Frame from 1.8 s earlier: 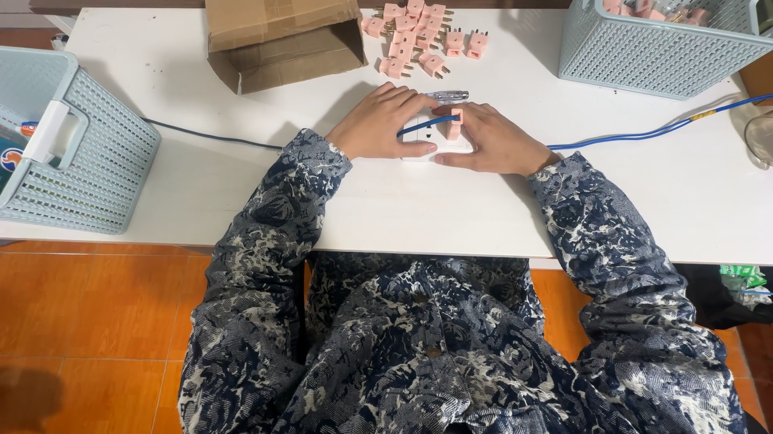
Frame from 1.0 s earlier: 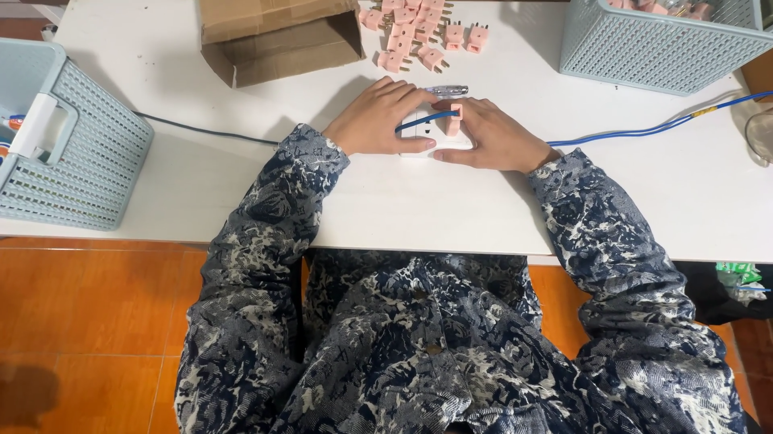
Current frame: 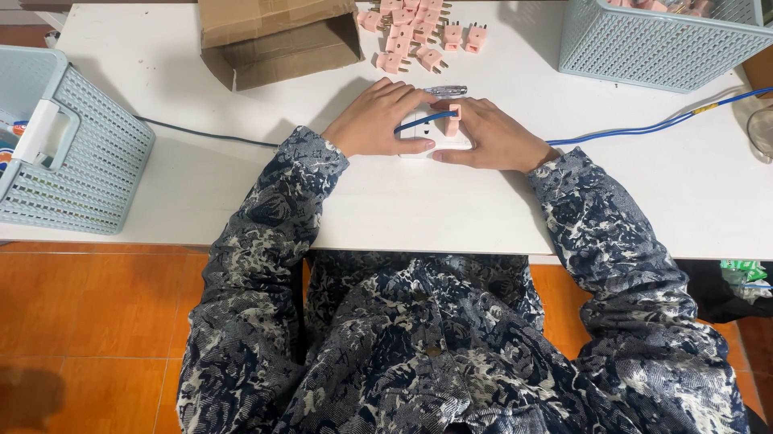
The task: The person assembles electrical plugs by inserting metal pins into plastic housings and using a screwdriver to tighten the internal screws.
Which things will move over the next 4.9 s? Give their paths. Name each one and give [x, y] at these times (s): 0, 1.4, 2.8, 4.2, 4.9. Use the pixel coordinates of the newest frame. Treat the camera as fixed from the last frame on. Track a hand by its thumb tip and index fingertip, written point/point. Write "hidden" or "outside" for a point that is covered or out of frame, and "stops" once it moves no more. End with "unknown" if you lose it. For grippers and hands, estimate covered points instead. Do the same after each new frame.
left hand: [431, 145]/[436, 102] [405, 107]/[403, 100] [400, 102]/[399, 98] stops
right hand: [435, 156]/[430, 110] [456, 101]/[453, 92] [454, 97]/[459, 86] stops

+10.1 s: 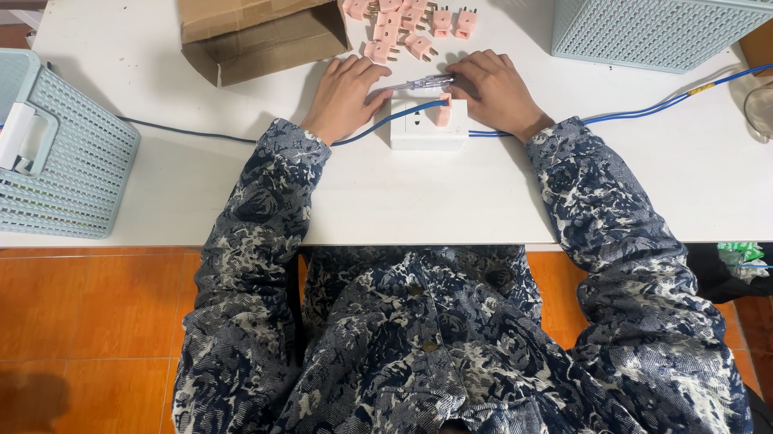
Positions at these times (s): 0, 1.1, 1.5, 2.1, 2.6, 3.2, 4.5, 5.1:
left hand: [391, 91]/[387, 76] [392, 91]/[387, 61] stops

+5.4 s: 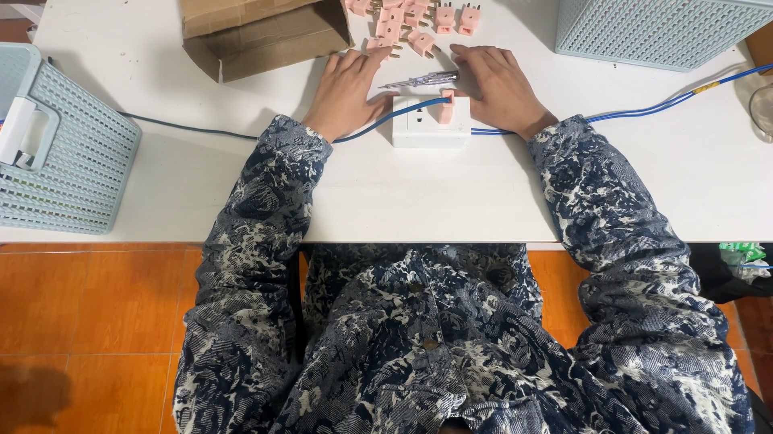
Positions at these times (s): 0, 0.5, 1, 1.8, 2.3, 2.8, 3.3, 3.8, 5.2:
right hand: [452, 93]/[453, 48] [447, 95]/[453, 47] [451, 94]/[453, 46] [449, 94]/[453, 47] [449, 96]/[453, 48] [455, 93]/[453, 48] [473, 96]/[453, 49] [458, 93]/[453, 49] [449, 94]/[453, 49]

